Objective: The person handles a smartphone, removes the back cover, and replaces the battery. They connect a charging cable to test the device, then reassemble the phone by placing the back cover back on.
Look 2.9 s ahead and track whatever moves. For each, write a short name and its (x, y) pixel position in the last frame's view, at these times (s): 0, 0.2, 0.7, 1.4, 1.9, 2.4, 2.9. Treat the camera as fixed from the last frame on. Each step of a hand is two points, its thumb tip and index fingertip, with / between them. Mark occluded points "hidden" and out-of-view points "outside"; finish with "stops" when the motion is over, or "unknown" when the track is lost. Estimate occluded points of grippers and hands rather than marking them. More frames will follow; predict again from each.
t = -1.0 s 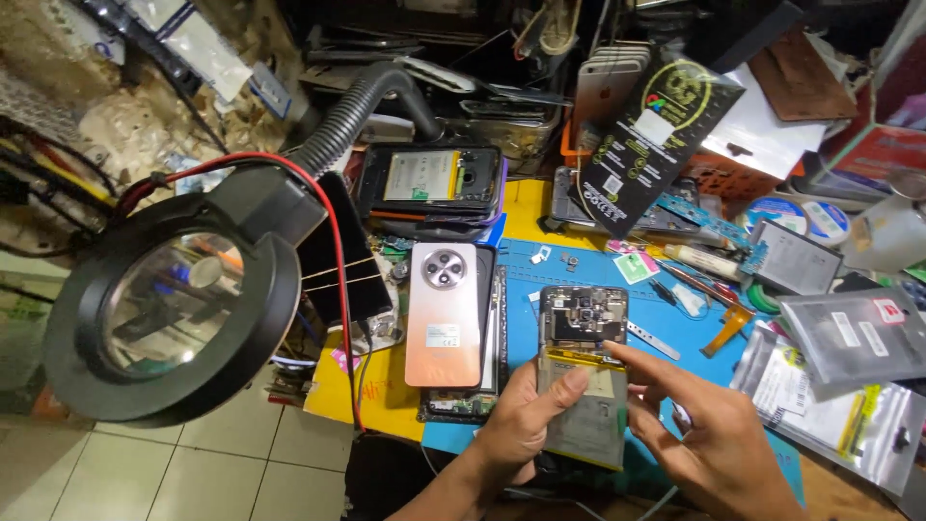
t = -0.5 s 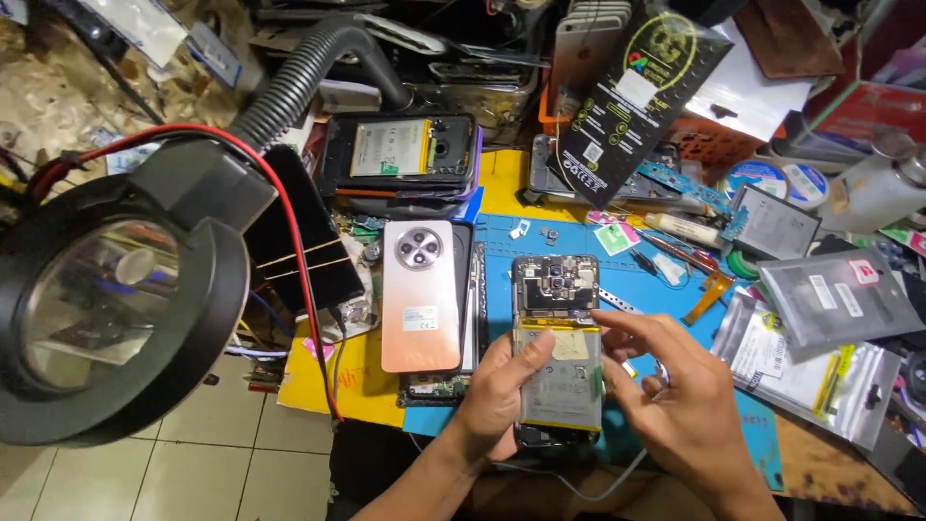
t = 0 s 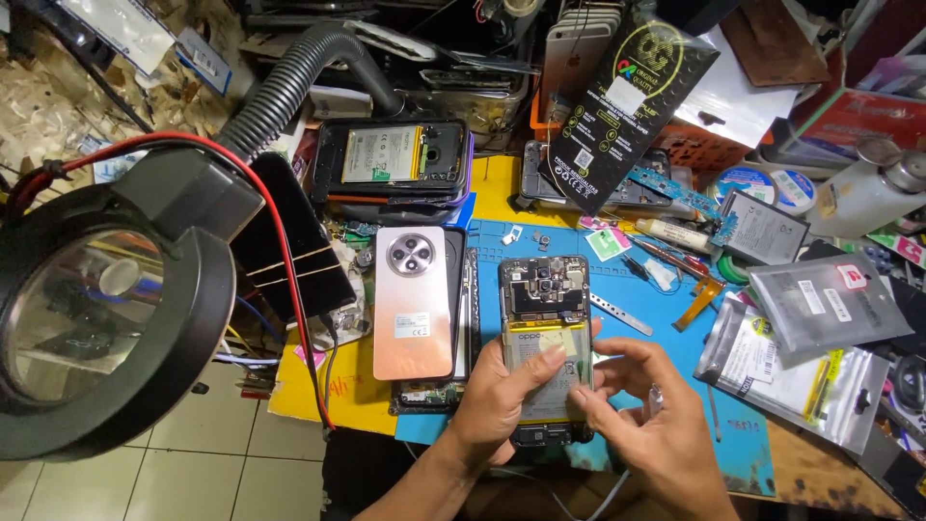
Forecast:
opened smartphone with exposed battery: (547, 350) (544, 358) (547, 351) (567, 370) (558, 368) (533, 350) (482, 306)
white charging cable: (611, 495) (616, 496) (610, 504) (616, 460) (615, 457) (615, 450) (545, 409)
left hand: (564, 349)/(588, 320) (557, 351)/(577, 340) (560, 351)/(583, 317) (584, 383)/(601, 358) (566, 373)/(581, 347) (519, 346)/(580, 321) (408, 288)/(509, 253)
right hand: (579, 392)/(593, 351) (574, 397)/(589, 340) (554, 417)/(589, 332) (603, 345)/(598, 328) (594, 343)/(589, 321) (641, 348)/(647, 300) (540, 421)/(547, 397)

